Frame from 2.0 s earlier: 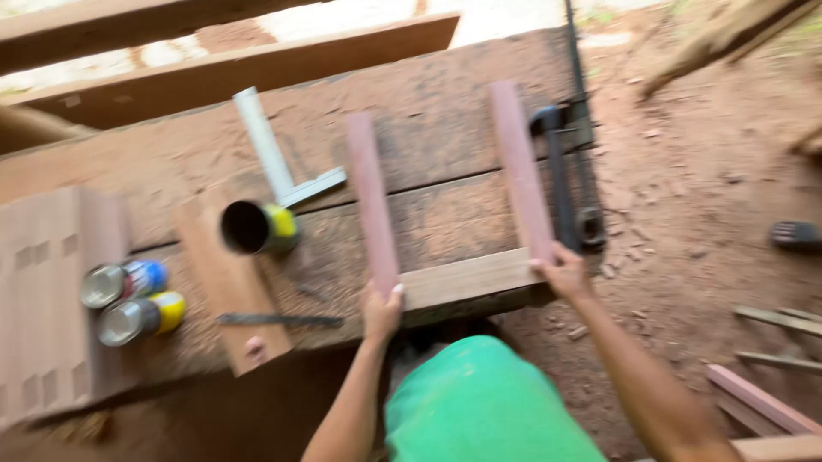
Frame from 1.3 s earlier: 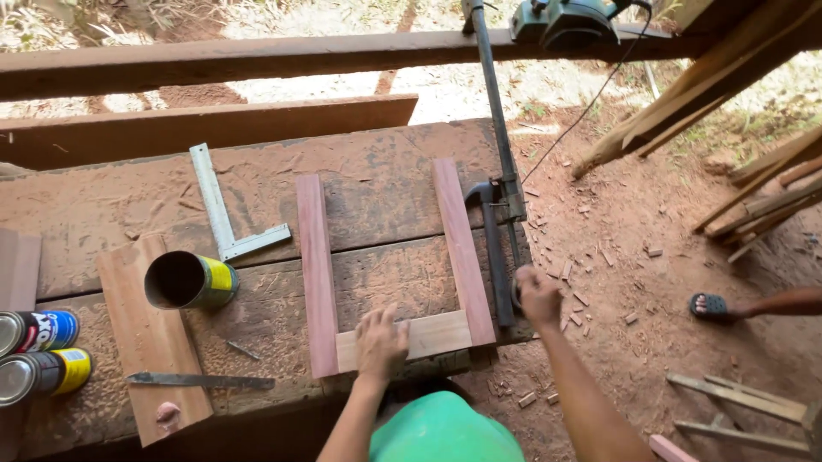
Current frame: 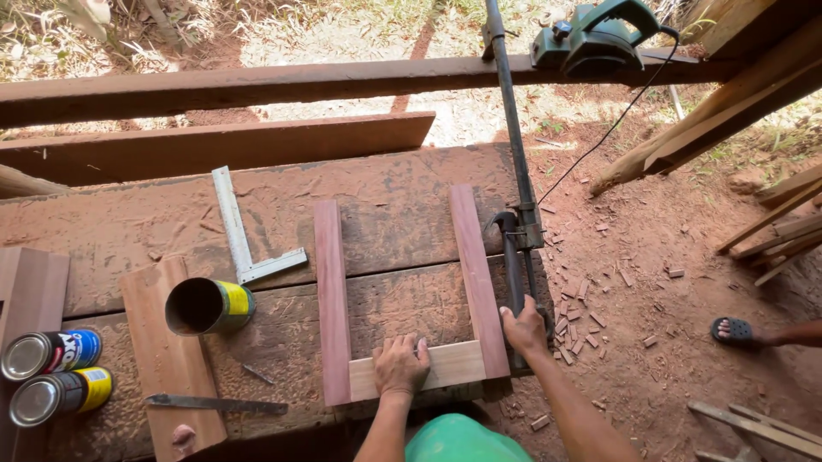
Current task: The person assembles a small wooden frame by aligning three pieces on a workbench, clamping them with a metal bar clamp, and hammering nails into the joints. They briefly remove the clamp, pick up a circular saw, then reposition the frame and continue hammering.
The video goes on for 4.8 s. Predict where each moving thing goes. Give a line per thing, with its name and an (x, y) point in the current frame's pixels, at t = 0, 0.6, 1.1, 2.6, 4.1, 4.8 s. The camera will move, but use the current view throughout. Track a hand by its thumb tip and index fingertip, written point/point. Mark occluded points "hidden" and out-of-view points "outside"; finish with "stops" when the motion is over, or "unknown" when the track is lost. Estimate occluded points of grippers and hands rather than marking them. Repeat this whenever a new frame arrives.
black claw hammer: (512, 267) (480, 255) (400, 235) stops
long metal bar clamp: (516, 141) (516, 141) (516, 141) (546, 151) (454, 395) (431, 374)
left hand: (422, 343)/(413, 335) (426, 343)/(418, 341) (421, 343)/(415, 344) (421, 342)/(416, 338) (402, 373)/(404, 373) (413, 351)/(402, 358)
right hand: (507, 311)/(524, 298) (482, 312)/(494, 291) (423, 240)/(433, 231) (563, 231)/(567, 232) (511, 369)/(498, 355) (599, 339)/(601, 351)

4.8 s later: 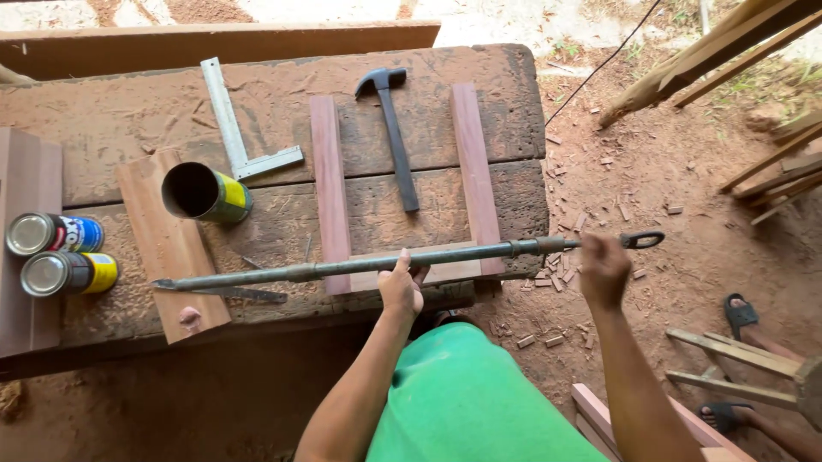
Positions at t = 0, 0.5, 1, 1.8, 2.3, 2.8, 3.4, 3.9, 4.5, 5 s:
long metal bar clamp: (417, 259) (409, 258) (411, 258) (413, 265) (423, 271) (421, 273) (441, 276) (433, 270) (435, 272) (446, 269)
left hand: (403, 250)/(393, 259) (401, 247)/(390, 257) (403, 246)/(393, 257) (408, 255)/(396, 263) (408, 259)/(398, 266) (406, 261)/(395, 266) (404, 274)/(402, 280) (401, 269)/(400, 272) (403, 266)/(392, 272) (402, 270)/(400, 273)

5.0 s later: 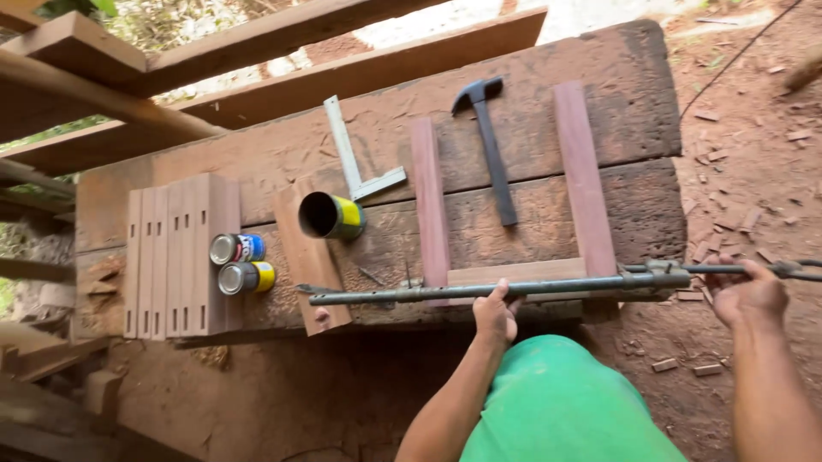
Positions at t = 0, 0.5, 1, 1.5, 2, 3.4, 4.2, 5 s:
left hand: (500, 283)/(498, 286) (498, 285)/(496, 288) (498, 284)/(497, 285) (501, 282)/(491, 285) (502, 283)/(492, 286) (500, 287)/(499, 289) (498, 286)/(498, 289) (523, 305)/(514, 286)
right hand: (748, 261)/(736, 256) (741, 262)/(727, 257) (745, 256)/(738, 260) (746, 259)/(751, 269) (748, 261)/(748, 258) outside outside outside/(816, 256)

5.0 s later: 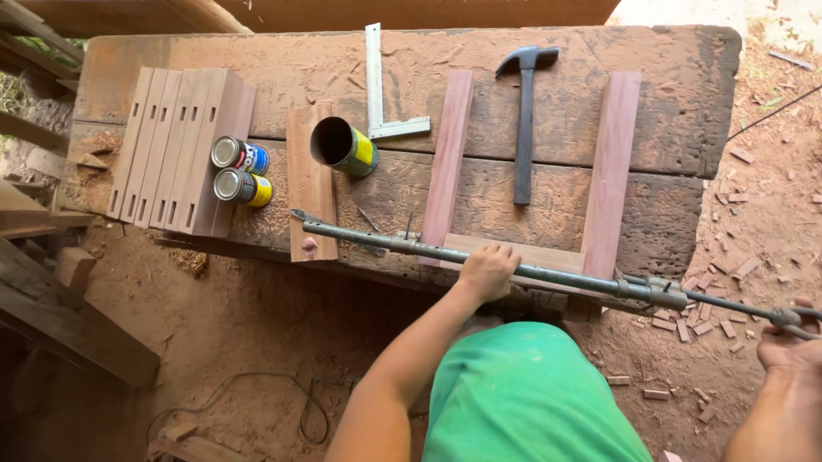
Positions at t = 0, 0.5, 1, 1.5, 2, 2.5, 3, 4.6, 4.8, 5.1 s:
long metal bar clamp: (539, 273) (542, 273) (540, 273) (546, 281) (527, 278) (523, 276) (523, 274) (535, 273) stops
metal try square: (375, 96) (375, 96) (375, 96) (375, 96) (375, 96) (375, 96) (375, 96) (384, 83) (385, 70) (577, 159)
left hand: (514, 278)/(510, 258) (523, 281)/(507, 265) (523, 280)/(509, 262) (520, 276)/(507, 267) (519, 272)/(512, 261) (520, 274)/(509, 262) (522, 273)/(509, 261) (420, 116)/(411, 112) (407, 96)/(417, 81) (427, 270)/(426, 237)
right hand: outside/(810, 304) (818, 300)/outside outside outside outside outside (800, 286)/(819, 299) unknown

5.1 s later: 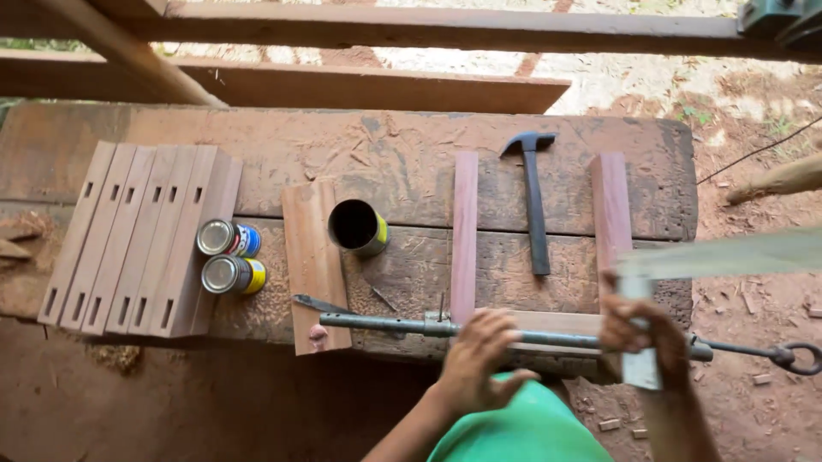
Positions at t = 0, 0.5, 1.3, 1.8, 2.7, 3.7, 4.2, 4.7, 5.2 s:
metal try square: (687, 261) (772, 271) (500, 246) (485, 249) (484, 249) (596, 266) (594, 260) stops
left hand: (536, 374)/(523, 336) (438, 336)/(422, 317) (466, 317)/(452, 303) (476, 333)/(449, 295) (476, 334)/(447, 293) (597, 312)/(583, 295) (596, 290)/(578, 281) stops
right hand: (628, 312)/(602, 274) (790, 238)/(771, 223) (505, 301)/(507, 264) (501, 306)/(496, 280) (500, 311)/(498, 299) (647, 420)/(648, 406) outside outside outside

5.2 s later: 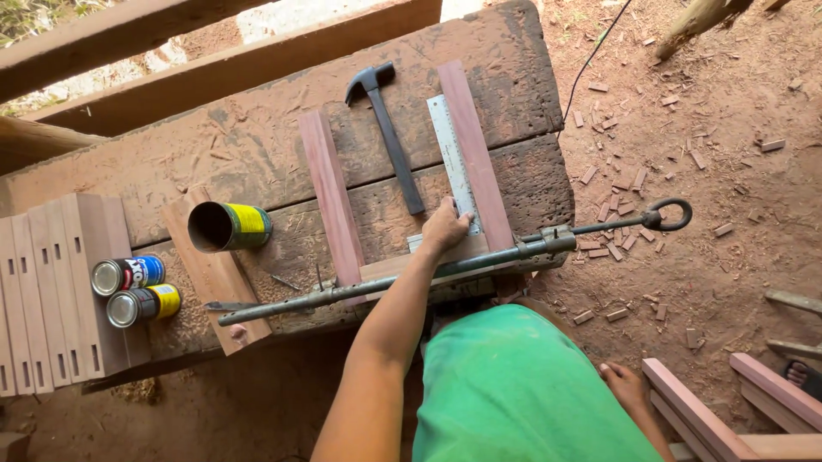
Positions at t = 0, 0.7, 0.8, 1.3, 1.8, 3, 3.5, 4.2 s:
black claw hammer: (389, 136) (389, 136) (389, 136) (389, 136) (389, 136) (389, 136) (389, 136) (486, 229)
metal try square: (459, 180) (409, 135) (354, 113) (279, 123) (276, 136) stops
left hand: (468, 214)/(454, 208) (443, 183)/(417, 174) (390, 161)/(347, 136) (292, 153)/(272, 138) (318, 173)/(280, 145) (436, 278)/(427, 238) (235, 374)/(221, 372) (247, 206)/(256, 209)
right hand: (604, 366)/(606, 366) (603, 362)/(603, 362) (609, 354)/(608, 354) (554, 405)/(556, 403) (551, 429)/(555, 427) (457, 209)/(466, 195) (414, 184)/(422, 150) (477, 252)/(481, 263)

